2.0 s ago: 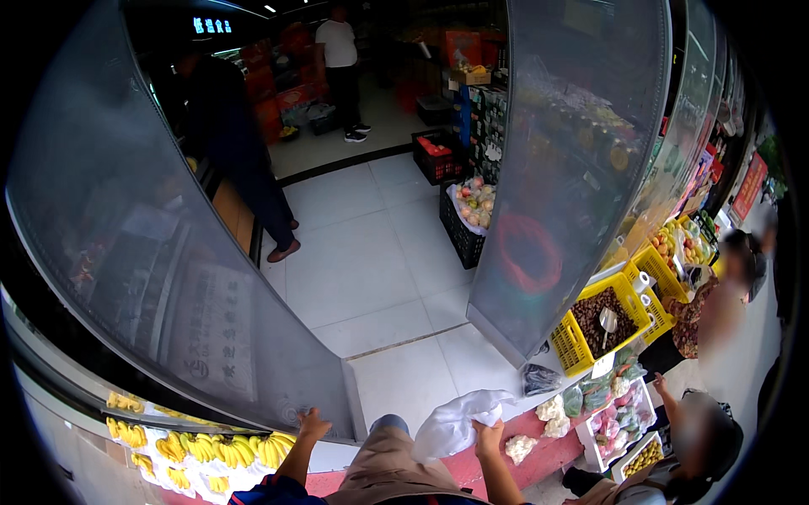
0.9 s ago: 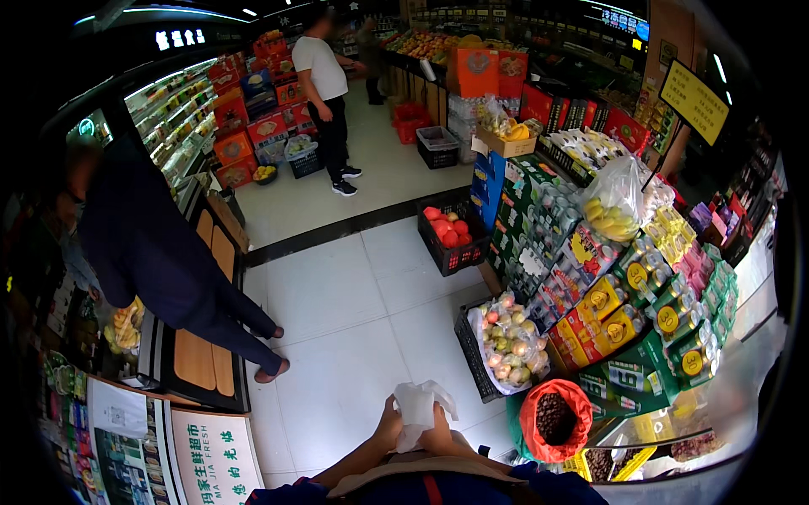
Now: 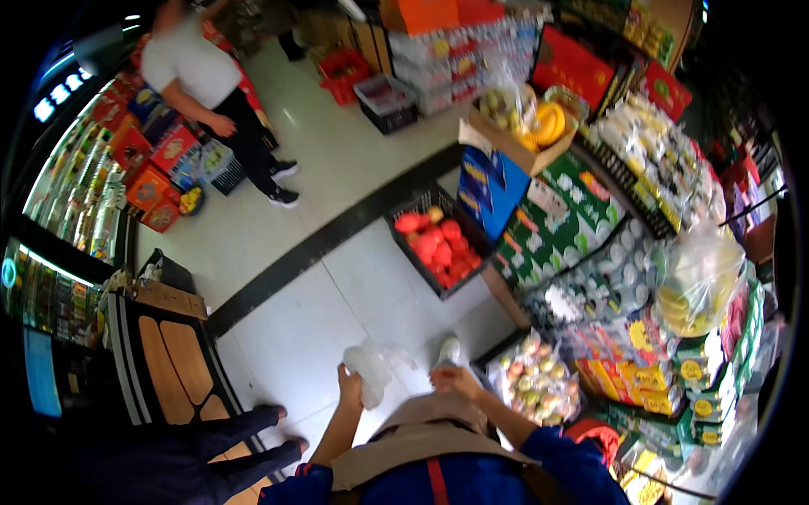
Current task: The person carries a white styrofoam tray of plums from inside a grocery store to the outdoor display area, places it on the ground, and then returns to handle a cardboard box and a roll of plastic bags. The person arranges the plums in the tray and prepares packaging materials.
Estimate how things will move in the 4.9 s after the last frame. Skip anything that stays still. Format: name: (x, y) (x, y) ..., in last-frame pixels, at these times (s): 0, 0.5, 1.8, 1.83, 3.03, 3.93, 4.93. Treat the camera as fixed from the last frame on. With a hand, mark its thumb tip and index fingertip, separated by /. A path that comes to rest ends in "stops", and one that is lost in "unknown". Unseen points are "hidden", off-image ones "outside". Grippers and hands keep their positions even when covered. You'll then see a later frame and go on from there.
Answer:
crumpled white cloth: (369, 371) (353, 334) (365, 339) (365, 329) (263, 172) (292, 83) (291, 42)
left hand: (366, 371)/(353, 362) (353, 327)/(355, 329) (356, 326)/(358, 323) (352, 320)/(353, 317) (254, 170)/(260, 166) (291, 83)/(292, 84) (292, 46)/(281, 44)
right hand: (439, 383)/(432, 379) (456, 302)/(462, 306) (471, 321)/(475, 320) (464, 320)/(467, 320) (404, 214)/(401, 223) (303, 65)/(306, 74) (290, 43)/(293, 41)

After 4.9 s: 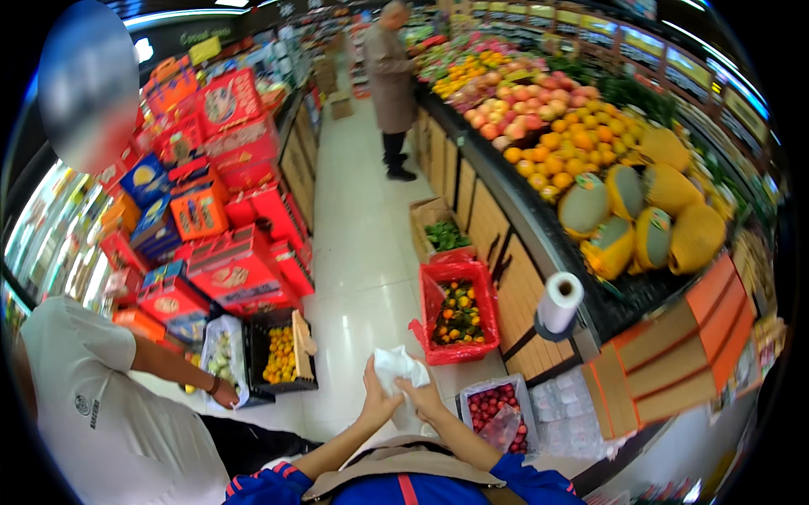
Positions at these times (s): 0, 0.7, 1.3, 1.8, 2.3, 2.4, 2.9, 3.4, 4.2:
crumpled white cloth: (398, 370) (320, 294) (220, 377) (246, 338) (149, 377) (128, 386) (120, 354) (92, 389) (93, 467)
left hand: (398, 393)/(370, 359) (299, 354)/(293, 358) (408, 457)/(413, 458) (263, 480)/(266, 480) (199, 473)/(202, 472) (200, 471)/(203, 470) (124, 453)/(129, 457) (146, 400)/(150, 397) (116, 386)/(118, 384)
right hand: (394, 383)/(405, 358) (318, 293)/(311, 282) (216, 372)/(206, 365) (248, 346)/(239, 336) (148, 374)/(140, 368) (128, 385)/(119, 379) (120, 354)/(117, 350) (90, 389)/(87, 391) (91, 467)/(89, 469)

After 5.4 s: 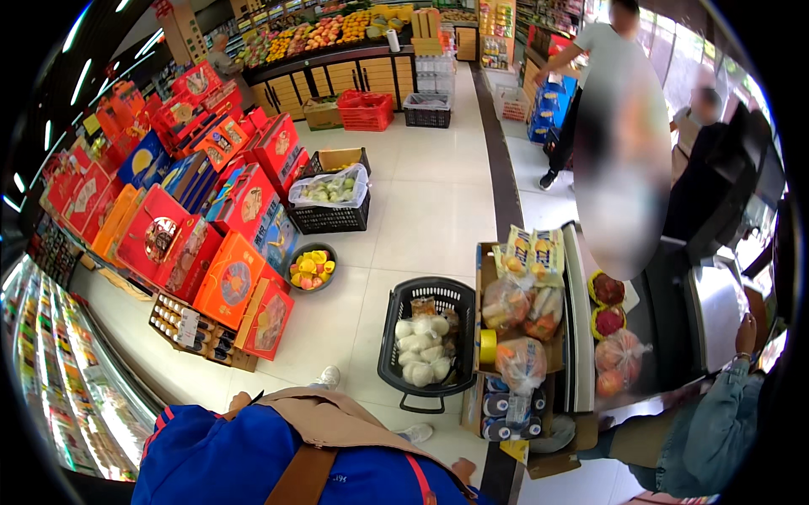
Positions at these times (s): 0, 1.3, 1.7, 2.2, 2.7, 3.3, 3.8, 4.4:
left hand: (259, 407)/(255, 408) (316, 226)/(310, 231) (327, 180)/(326, 186) (348, 126)/(345, 130) (329, 132)/(329, 135) (290, 115)/(292, 117) (284, 127)/(284, 129) (223, 144)/(223, 150)
right hand: (455, 460)/(455, 463) (436, 200)/(434, 209) (424, 135)/(424, 142) (429, 123)/(433, 125) (364, 86)/(366, 89) (329, 96)/(330, 95) (252, 103)/(255, 103) (216, 146)/(213, 149)

